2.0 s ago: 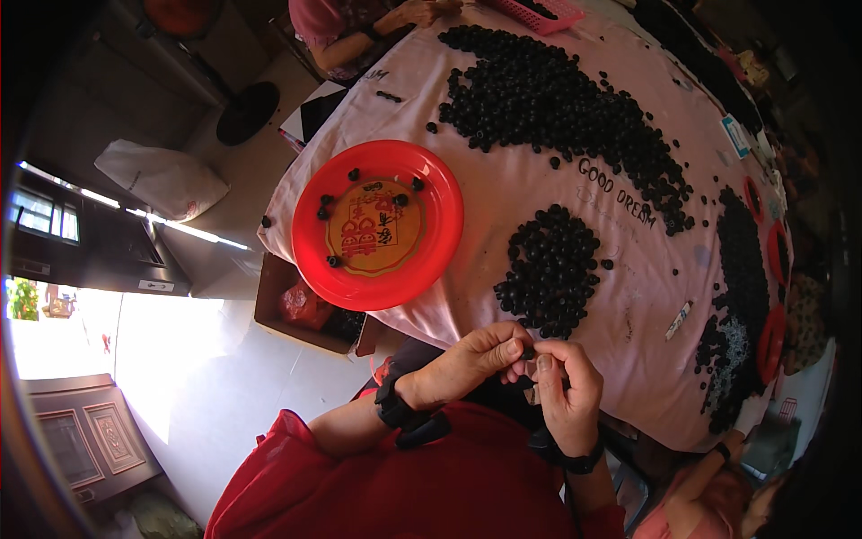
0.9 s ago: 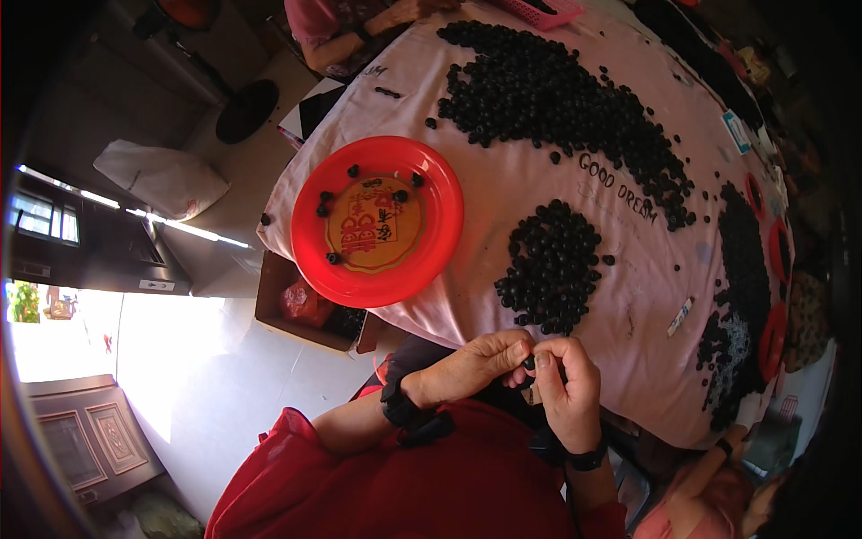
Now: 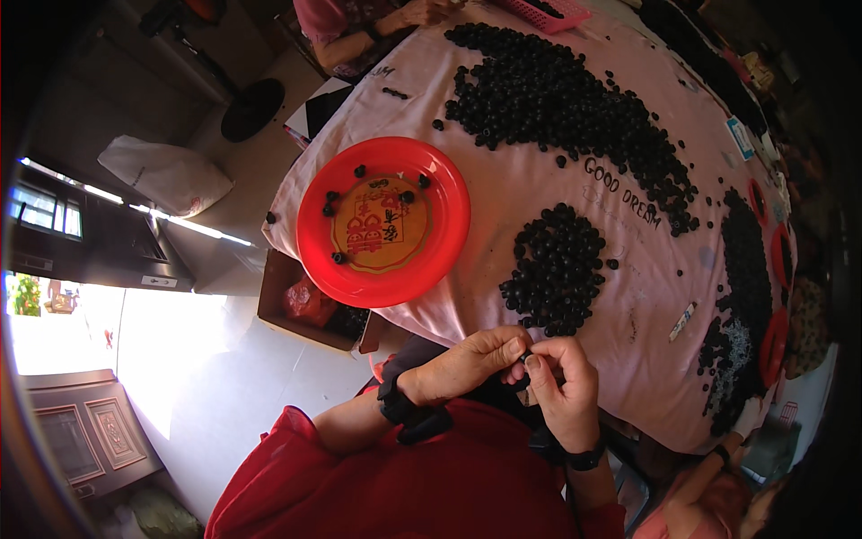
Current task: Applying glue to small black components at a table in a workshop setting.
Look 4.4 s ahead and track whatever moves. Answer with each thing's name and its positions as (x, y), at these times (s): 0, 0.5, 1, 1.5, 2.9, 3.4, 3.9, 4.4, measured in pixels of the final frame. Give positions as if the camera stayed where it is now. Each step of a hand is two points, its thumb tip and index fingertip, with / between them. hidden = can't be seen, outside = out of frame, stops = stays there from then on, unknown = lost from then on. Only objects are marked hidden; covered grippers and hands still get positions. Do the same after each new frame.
small glue tube: (532, 393) (532, 396) (535, 401) (536, 400) (538, 375) stops
right hand: (534, 356)/(534, 353) (537, 358)/(535, 363) (537, 363)/(536, 364) (535, 366)/(539, 352) (550, 346)/(549, 336) stops

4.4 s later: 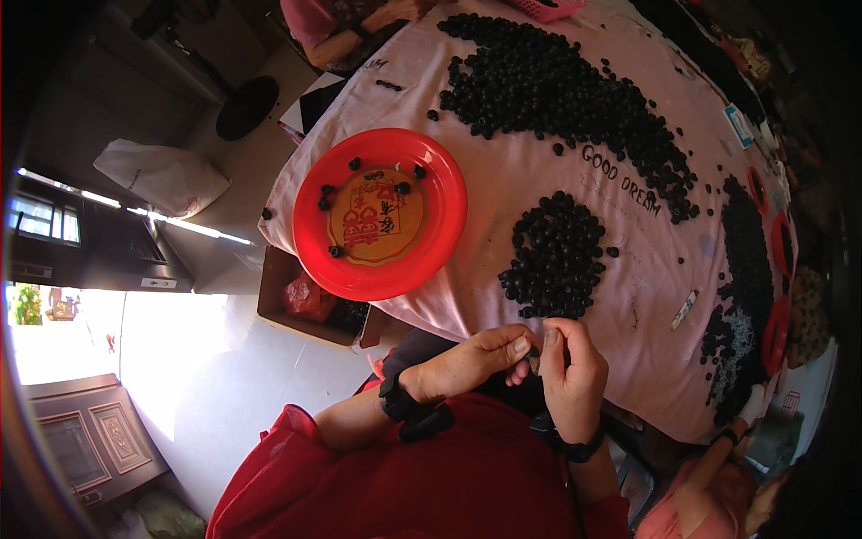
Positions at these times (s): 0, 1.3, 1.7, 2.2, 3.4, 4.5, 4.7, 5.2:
small glue tube: (537, 362) (556, 358) (560, 359) (558, 358) (536, 385) (541, 360) stops
small black component: (532, 352) hidden (342, 172) stops
small black component: hidden hidden hidden (528, 295) (537, 346) stops
left hand: (527, 338)/(541, 357) (380, 237)/(407, 223) (511, 292)/(508, 263) (518, 298)/(515, 277) (527, 331)/(545, 346) (529, 338)/(545, 355) unknown

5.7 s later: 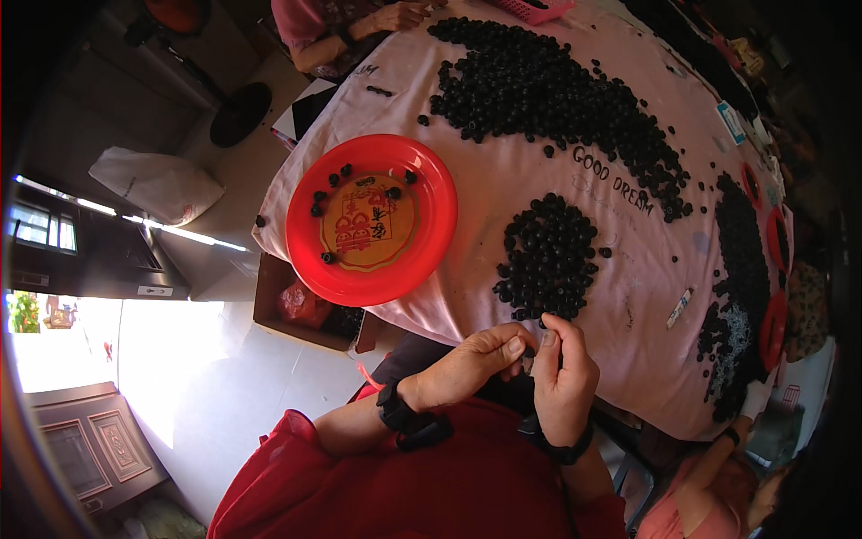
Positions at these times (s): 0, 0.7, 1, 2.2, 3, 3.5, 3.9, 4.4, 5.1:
small glue tube: (531, 361) (566, 356) (563, 361) (528, 390) (531, 369) (529, 368) (529, 368) (560, 359) (567, 356)
small black component: (528, 352) (525, 355) (522, 349) (526, 355) (522, 353) (525, 356) (524, 356) (491, 306) (334, 188)
left hand: (523, 340)/(537, 357) (515, 337)/(533, 355) (514, 332)/(536, 339) (519, 349)/(533, 357) (517, 342)/(533, 358) (519, 343)/(534, 362) (518, 345)/(535, 363) (476, 297)/(501, 302) (490, 299)/(492, 282)
right hand: (551, 337)/(550, 319) (590, 326)/(585, 310) (584, 330)/(576, 317) (534, 352)/(533, 348) (550, 338)/(549, 327) (550, 338)/(549, 324) (550, 339)/(549, 325) (583, 327)/(578, 317) (586, 326)/(580, 318)

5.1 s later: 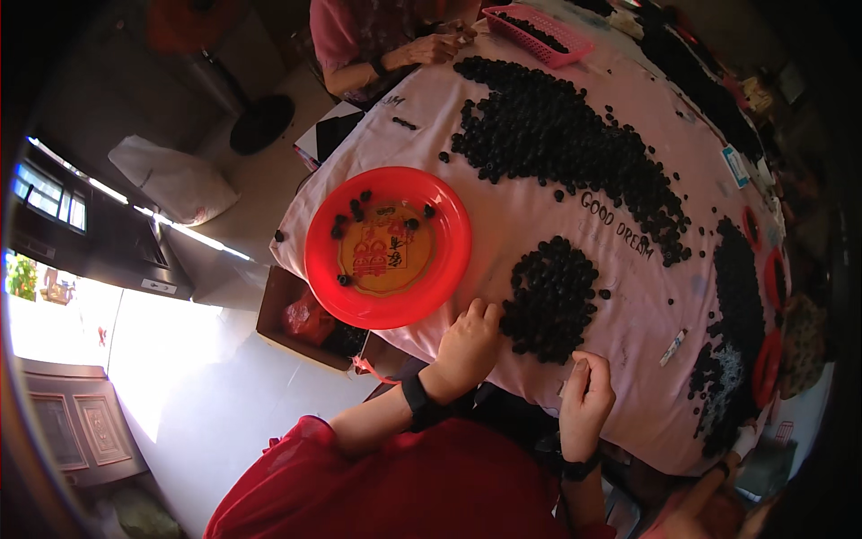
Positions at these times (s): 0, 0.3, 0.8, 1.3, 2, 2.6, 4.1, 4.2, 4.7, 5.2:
small glue tube: (563, 388) (566, 385) (538, 399) (541, 402) (544, 392) (533, 389) (531, 388) (531, 388) (531, 389) (567, 381)
small black component: hidden hidden (539, 358) (538, 367) (532, 373) (530, 376) (530, 377) (529, 378) (530, 377) (529, 388)
left hand: (494, 332)/(496, 316) (494, 326)/(500, 310) (527, 357)/(544, 354) (531, 366)/(544, 370) (529, 363)/(542, 381) (527, 364)/(542, 381) (528, 368)/(542, 382) (528, 368)/(543, 382) (528, 368)/(544, 381) (527, 381)/(541, 393)
right hand: (582, 361)/(577, 354) (586, 360)/(580, 353) (546, 370)/(551, 348) (550, 375)/(555, 353) (562, 363)/(560, 350) (556, 361)/(555, 346) (551, 361)/(551, 349) (550, 361)/(551, 349) (551, 361)/(553, 348) (589, 354)/(586, 339)

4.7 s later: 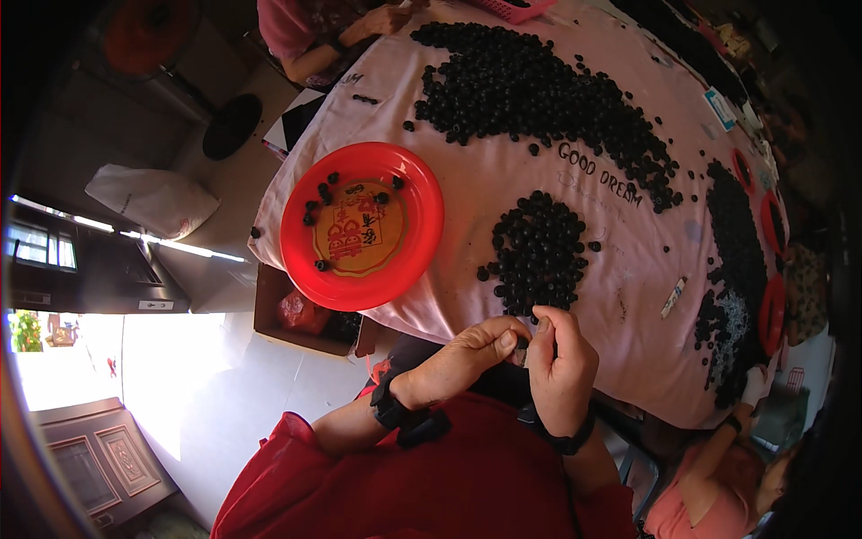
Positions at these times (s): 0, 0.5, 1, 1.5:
small glue tube: (524, 354) (561, 343) (553, 355) (531, 364)
right hand: (542, 323)/(542, 309) (582, 312)/(577, 296) (569, 323)/(563, 310) (544, 328)/(539, 319)

